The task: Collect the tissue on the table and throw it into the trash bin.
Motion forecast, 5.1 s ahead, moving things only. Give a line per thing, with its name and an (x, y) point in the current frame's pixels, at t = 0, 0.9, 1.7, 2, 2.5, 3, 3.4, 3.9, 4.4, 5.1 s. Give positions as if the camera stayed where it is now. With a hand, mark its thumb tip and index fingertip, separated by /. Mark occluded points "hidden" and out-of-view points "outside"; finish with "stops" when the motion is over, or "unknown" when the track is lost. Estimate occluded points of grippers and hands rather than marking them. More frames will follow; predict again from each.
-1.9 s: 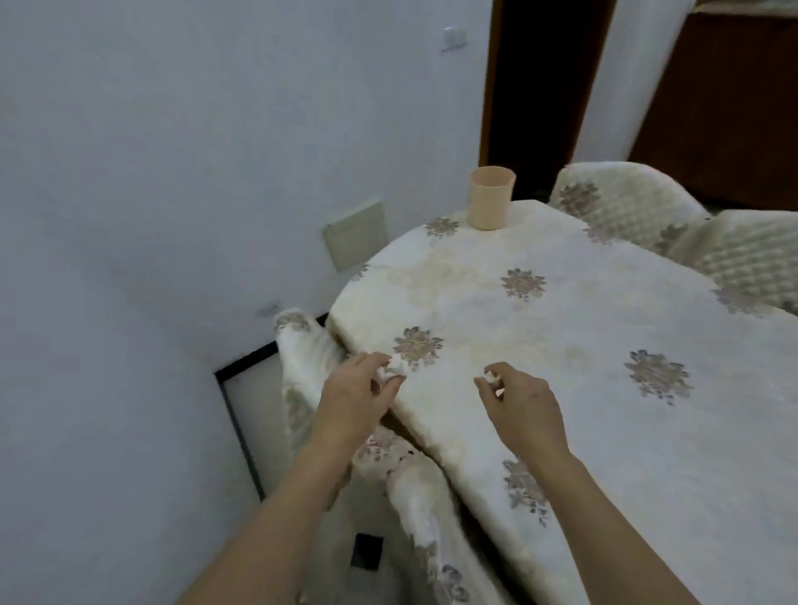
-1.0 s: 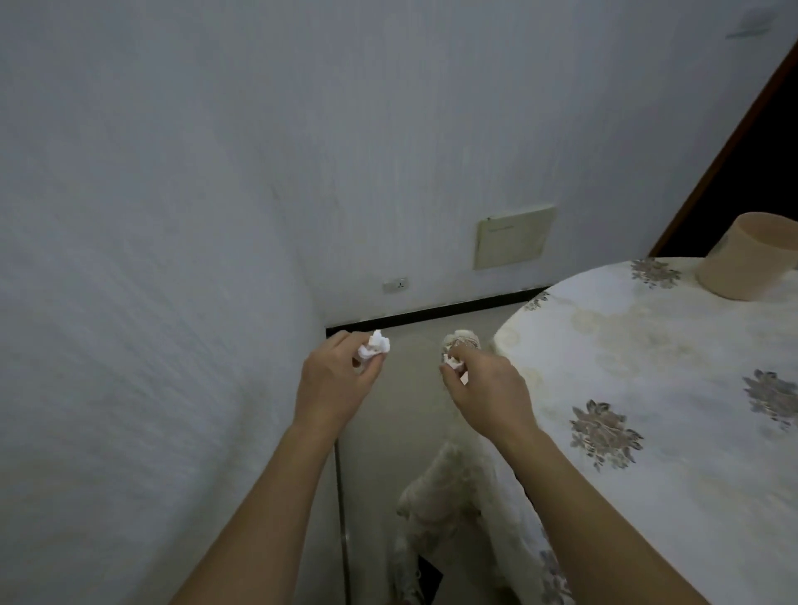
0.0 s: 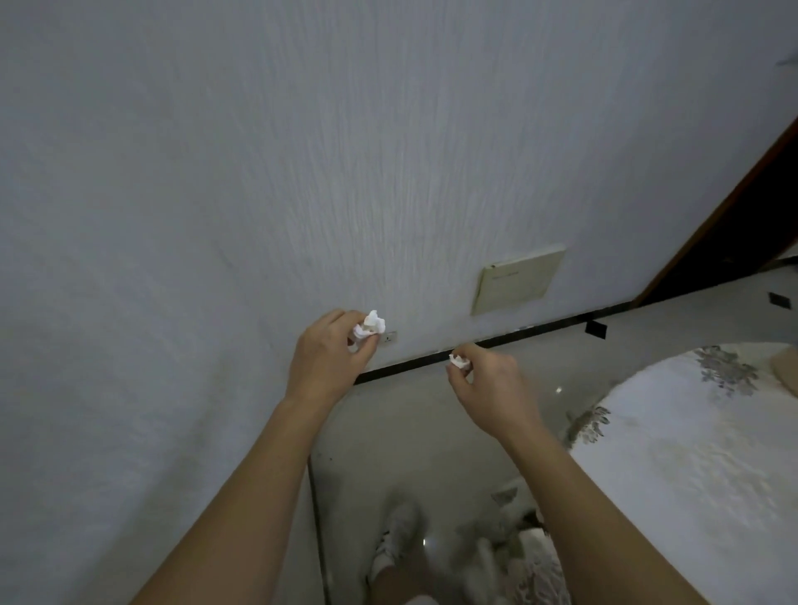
crumpled white tissue: (369, 326) (518, 225) (644, 156) (698, 157) outside outside outside outside hidden hidden
small crumpled white tissue: (459, 362) (577, 258) (687, 191) (734, 191) outside outside outside outside hidden hidden
left hand: (374, 336)/(368, 327) (522, 229)/(518, 227) (645, 158)/(636, 162) (701, 158)/(692, 162) outside outside outside outside outside outside
right hand: (452, 364)/(453, 365) (570, 254)/(571, 265) (679, 186)/(680, 194) (728, 184)/(726, 195) outside outside outside outside outside outside

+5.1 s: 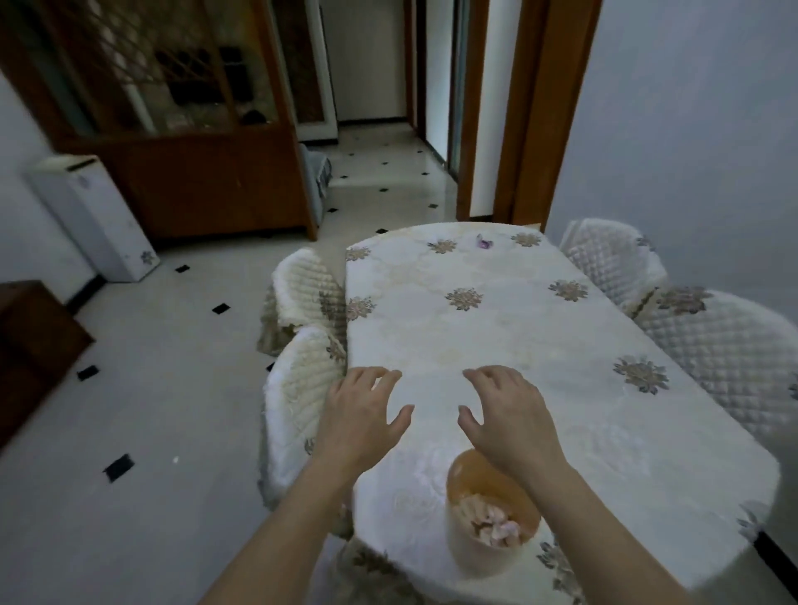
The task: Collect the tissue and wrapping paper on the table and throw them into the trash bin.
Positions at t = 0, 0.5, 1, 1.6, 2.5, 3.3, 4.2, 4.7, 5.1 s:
left hand: (409, 407)/(396, 380) (201, 449)/(181, 424) (94, 430)/(82, 414) (41, 338)/(40, 328) (164, 231)/(162, 229) (230, 173)/(231, 173) (348, 152)/(352, 151) (405, 156)/(412, 153) (455, 164)/(464, 165)
right hand: (465, 413)/(469, 381) (292, 428)/(289, 394) (186, 407)/(188, 381) (121, 333)/(127, 317) (204, 235)/(208, 227) (254, 181)/(261, 178) (363, 165)/(371, 161) (412, 165)/(422, 163) (452, 175)/(461, 176)

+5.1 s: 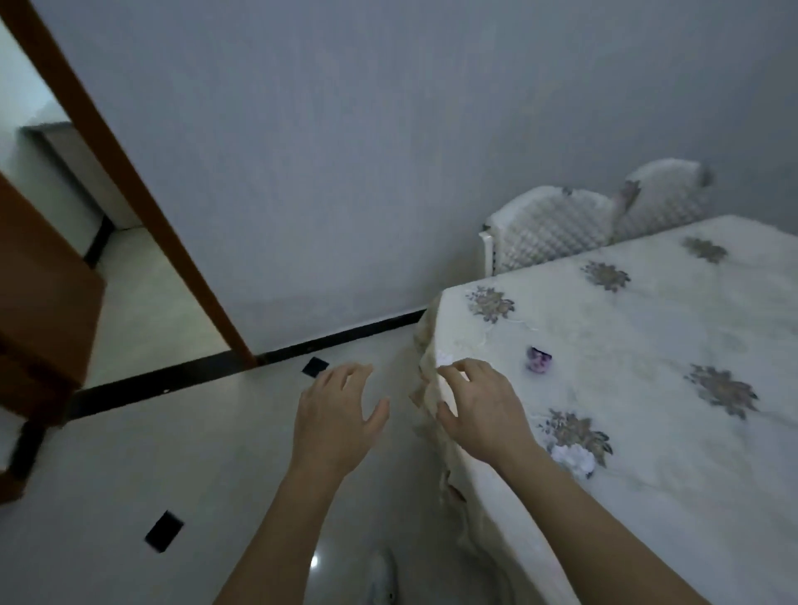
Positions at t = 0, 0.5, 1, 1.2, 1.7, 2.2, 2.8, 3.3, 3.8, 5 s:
purple wrapping paper: (539, 361) (539, 361) (539, 361) (539, 361) (542, 366) (556, 360) (637, 314) (760, 398) outside hidden
crumpled white tissue: (574, 459) (574, 459) (574, 459) (574, 459) (570, 442) (613, 422) (738, 382) outside outside hidden
left hand: (383, 399)/(367, 375) (504, 361)/(499, 345) (524, 368)/(516, 360) (521, 372)/(522, 355) (538, 374)/(545, 358) (561, 364)/(558, 366) (647, 318)/(644, 326) (773, 406)/(767, 414) outside unknown
right hand: (446, 409)/(447, 382) (582, 417)/(594, 401) (577, 443)/(608, 442) (557, 435)/(606, 445) (565, 442)/(576, 457) (611, 420)/(609, 426) (729, 381)/(739, 410) outside outside unknown

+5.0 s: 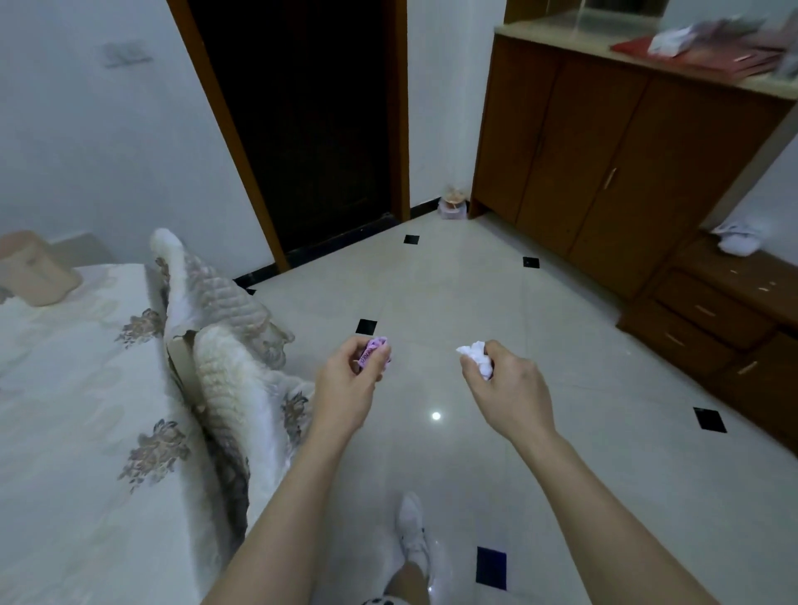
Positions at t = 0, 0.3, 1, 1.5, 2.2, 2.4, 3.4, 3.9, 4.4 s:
purple wrapping paper: (373, 351) (359, 268) (314, 178) (286, 132) (182, 137) (134, 135) outside outside hidden
crumpled white tissue: (476, 357) (437, 268) (367, 174) (328, 129) (218, 128) (170, 120) outside outside outside
left hand: (384, 348)/(387, 355) (368, 265)/(370, 270) (321, 175)/(322, 179) (292, 128)/(293, 134) (186, 135)/(189, 138) (137, 132)/(141, 135) outside outside outside
right hand: (472, 356)/(490, 381) (435, 267)/(446, 283) (364, 176)/(373, 180) (326, 130)/(335, 135) (216, 131)/(228, 134) (168, 125)/(179, 122) outside outside outside

